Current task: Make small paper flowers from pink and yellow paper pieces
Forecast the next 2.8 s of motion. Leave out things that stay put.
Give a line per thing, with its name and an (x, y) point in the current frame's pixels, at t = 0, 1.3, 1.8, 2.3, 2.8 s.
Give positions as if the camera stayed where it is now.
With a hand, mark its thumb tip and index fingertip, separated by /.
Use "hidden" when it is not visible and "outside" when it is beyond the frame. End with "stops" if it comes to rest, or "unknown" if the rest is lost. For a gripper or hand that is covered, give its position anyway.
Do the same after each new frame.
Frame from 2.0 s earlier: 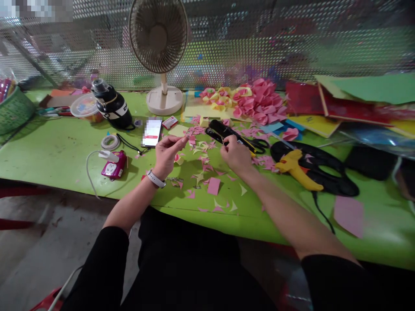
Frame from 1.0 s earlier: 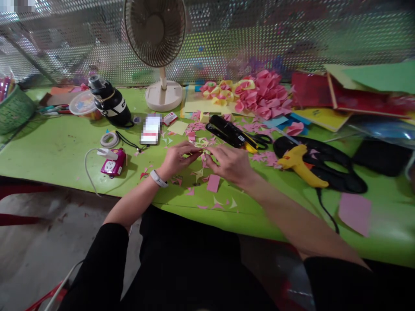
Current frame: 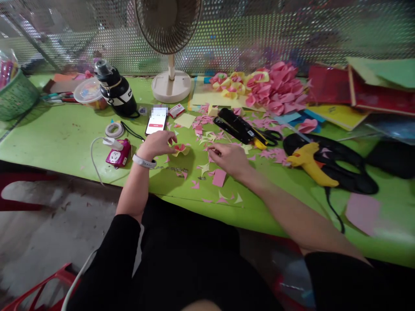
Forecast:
yellow and pink paper flower: (180, 149) (210, 140) (211, 137) stops
yellow hot glue gun: (309, 162) (309, 162) (306, 153) (306, 154) (305, 148)
left hand: (175, 150)/(176, 145) (205, 150)/(202, 144) (208, 143)/(199, 143) (207, 142)/(201, 143) (209, 145)/(203, 145)
right hand: (210, 151)/(205, 154) (214, 141)/(218, 140) (286, 158)/(293, 150) (297, 166)/(316, 157) (282, 154)/(289, 154)

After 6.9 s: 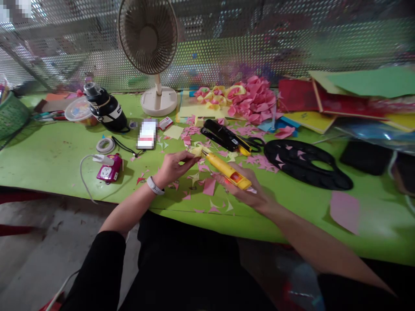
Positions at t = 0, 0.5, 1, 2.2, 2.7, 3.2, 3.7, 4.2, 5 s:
yellow and pink paper flower: (196, 151) (196, 152) (196, 149) (163, 121) (152, 116) (174, 130) (197, 145) stops
yellow hot glue gun: (227, 171) (226, 172) (228, 173) (297, 175) stops
left hand: (199, 163)/(197, 160) (198, 162)/(198, 160) (195, 156)/(192, 156) (160, 127)/(159, 131) (148, 125)/(150, 127) (174, 137)/(172, 140) (196, 158)/(193, 151) (200, 163)/(195, 153) (196, 158)/(192, 151)
right hand: (217, 182)/(229, 183) (215, 182)/(228, 182) (220, 180)/(234, 181) (249, 163)/(249, 162) (205, 156)/(202, 157) (197, 160)/(197, 163) (204, 159)/(201, 159) (204, 160)/(200, 159) (198, 160)/(199, 158)

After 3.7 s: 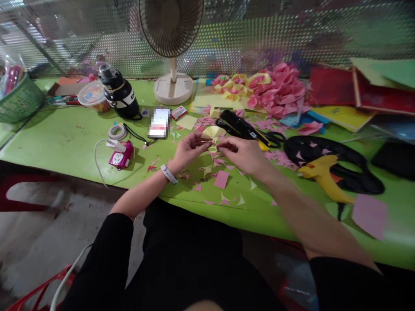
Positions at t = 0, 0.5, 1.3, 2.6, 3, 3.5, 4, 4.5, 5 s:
yellow and pink paper flower: (213, 134) (215, 137) (215, 135) (215, 139) (213, 139) (217, 141) (218, 143) (219, 138) (220, 130)
left hand: (212, 147)/(208, 141) (215, 153)/(210, 143) (212, 148)/(207, 140) (211, 149)/(213, 147) (211, 150)/(213, 147) (213, 152)/(212, 149) (212, 154)/(214, 150) (205, 147)/(216, 142) (204, 143)/(213, 136)
right hand: (218, 150)/(216, 150) (218, 150)/(214, 150) (214, 150)/(214, 148) (220, 146)/(217, 145) (219, 148)/(217, 146) (223, 147)/(223, 133) (223, 146)/(219, 139) (229, 140)/(225, 135) (228, 138)/(228, 127)

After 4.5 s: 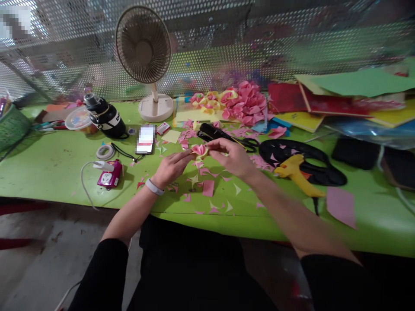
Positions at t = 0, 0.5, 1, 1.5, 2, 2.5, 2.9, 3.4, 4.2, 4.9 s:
yellow and pink paper flower: (200, 151) (200, 144) (220, 79) hidden hidden hidden hidden hidden hidden hidden
yellow paper square: (171, 136) (171, 136) (171, 136) (171, 136) (170, 138) (176, 137) (181, 158) (190, 160) (189, 161) (193, 160)
left hand: (188, 161)/(197, 155) (187, 157)/(194, 150) (168, 142)/(172, 138) (162, 139)/(163, 130) (147, 134)/(146, 127) (167, 138)/(163, 131) (186, 154)/(186, 155) (192, 159)/(199, 159) (196, 164)/(198, 163) (197, 164)/(195, 154)
right hand: (208, 153)/(205, 148) (208, 150)/(207, 140) (222, 89)/(230, 81) (210, 146)/(208, 145) (174, 136)/(177, 130) (181, 139)/(185, 135) (197, 162)/(190, 152) (198, 160)/(200, 160) (198, 159)/(204, 158) (194, 163)/(199, 163)

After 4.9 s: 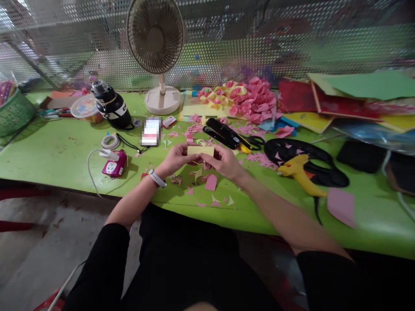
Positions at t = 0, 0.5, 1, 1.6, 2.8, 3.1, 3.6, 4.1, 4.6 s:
yellow paper square: (200, 151) (199, 148) (201, 145) (196, 144) (202, 147) (201, 148) (203, 147) (203, 148) (205, 151)
left hand: (202, 157)/(201, 147) (199, 153)/(197, 143) (196, 152)/(195, 139) (194, 143)/(194, 146) (199, 154)/(202, 148) (200, 153)/(202, 145) (201, 153)/(201, 140) stops
right hand: (200, 155)/(204, 156) (205, 152)/(210, 158) (207, 152)/(213, 158) (200, 164)/(203, 166) (204, 155)/(204, 156) (202, 158)/(201, 158) (202, 156)/(203, 156) (201, 156)/(207, 159) (208, 148)/(213, 156)

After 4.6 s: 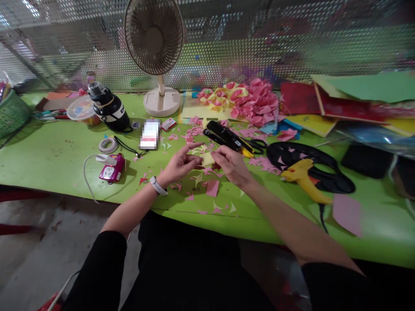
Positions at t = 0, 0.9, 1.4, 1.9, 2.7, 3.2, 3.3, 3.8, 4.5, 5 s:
yellow paper square: (207, 160) (203, 158) (204, 162) (203, 166) (199, 160) (184, 158) hidden hidden hidden hidden
small folded pink paper: (212, 187) (212, 187) (212, 187) (212, 187) (212, 187) (213, 186) (214, 180) (204, 162) (200, 153) (201, 156)
left hand: (202, 162)/(203, 145) (206, 163)/(200, 168) (204, 163)/(200, 165) (203, 161)/(198, 166) (197, 163)/(192, 163) (191, 154)/(181, 159) (198, 157)/(190, 163) (207, 164)/(201, 165) (201, 157)/(198, 157) (202, 159)/(199, 159)
right hand: (209, 154)/(214, 162) (204, 160)/(212, 169) (206, 159)/(212, 170) (205, 160)/(210, 169) (206, 163)/(213, 170) (214, 181)/(223, 181) (218, 176)/(225, 176) (247, 142)/(244, 142) (258, 146)/(258, 143) (257, 143)/(262, 140)

